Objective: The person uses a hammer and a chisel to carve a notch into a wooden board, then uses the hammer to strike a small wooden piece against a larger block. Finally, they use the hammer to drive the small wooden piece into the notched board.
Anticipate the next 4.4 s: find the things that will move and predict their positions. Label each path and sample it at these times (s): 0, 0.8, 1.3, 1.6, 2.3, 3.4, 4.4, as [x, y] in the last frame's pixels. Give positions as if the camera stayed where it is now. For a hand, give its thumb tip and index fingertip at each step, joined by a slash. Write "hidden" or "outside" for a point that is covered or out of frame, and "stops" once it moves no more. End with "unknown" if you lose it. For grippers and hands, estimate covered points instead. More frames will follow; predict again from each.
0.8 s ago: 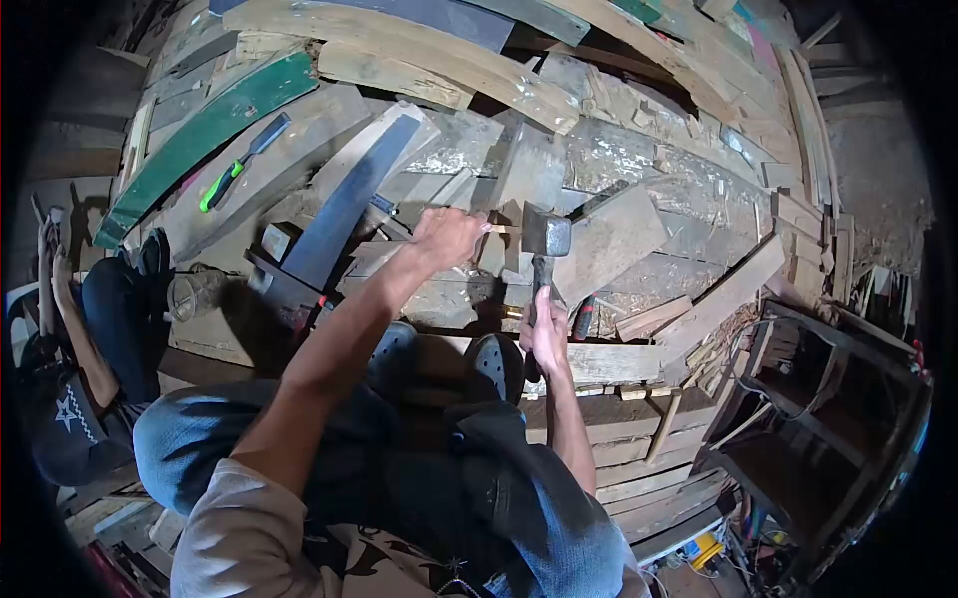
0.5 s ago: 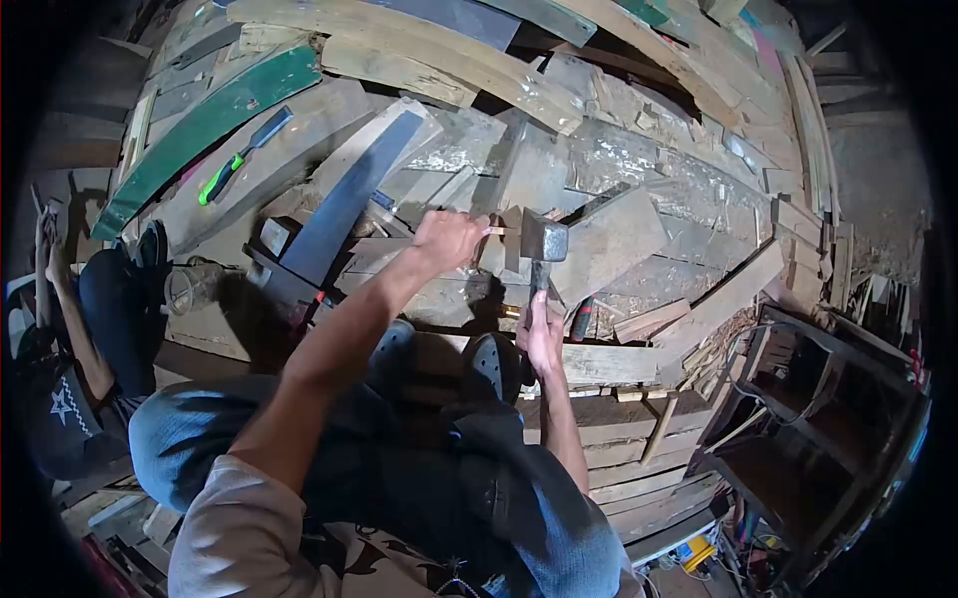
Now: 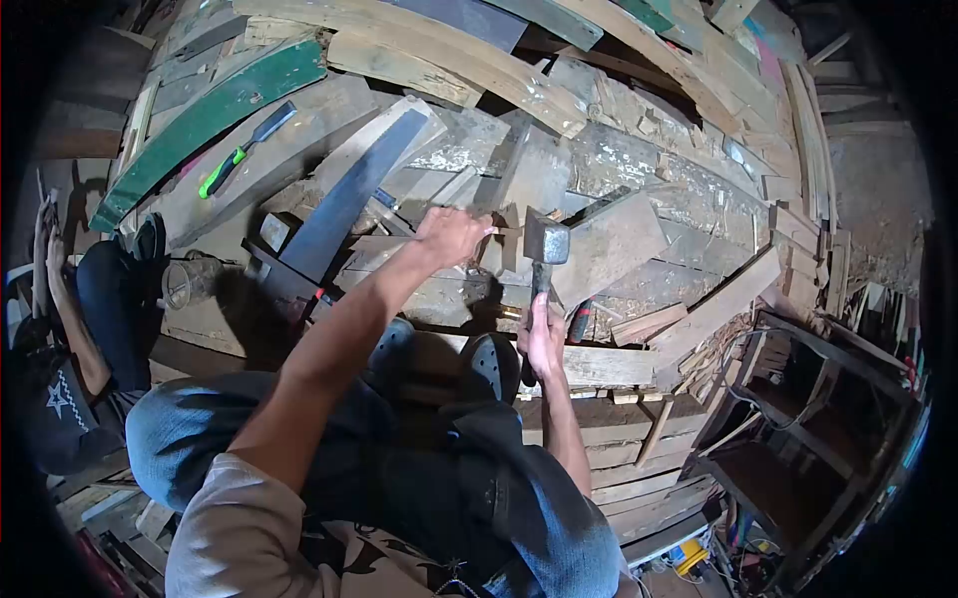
square-headed metal hammer: [543, 266] [551, 280] [546, 276] [553, 276] [569, 301] [581, 332] [574, 335]
small wooden peg: [493, 230] [501, 232] [494, 236] [508, 225] [528, 233] [425, 280] hidden
left hand: [481, 231]/[475, 230] [479, 237]/[479, 231] [484, 236]/[474, 250] [489, 227]/[485, 228] [529, 234]/[522, 207] [431, 271]/[413, 252] [448, 229]/[439, 237]
right hand: [543, 292]/[526, 324] [553, 307]/[536, 340] [548, 302]/[530, 332] [551, 304]/[533, 332] [563, 327]/[545, 354] [566, 355]/[556, 379] [551, 344]/[548, 360]

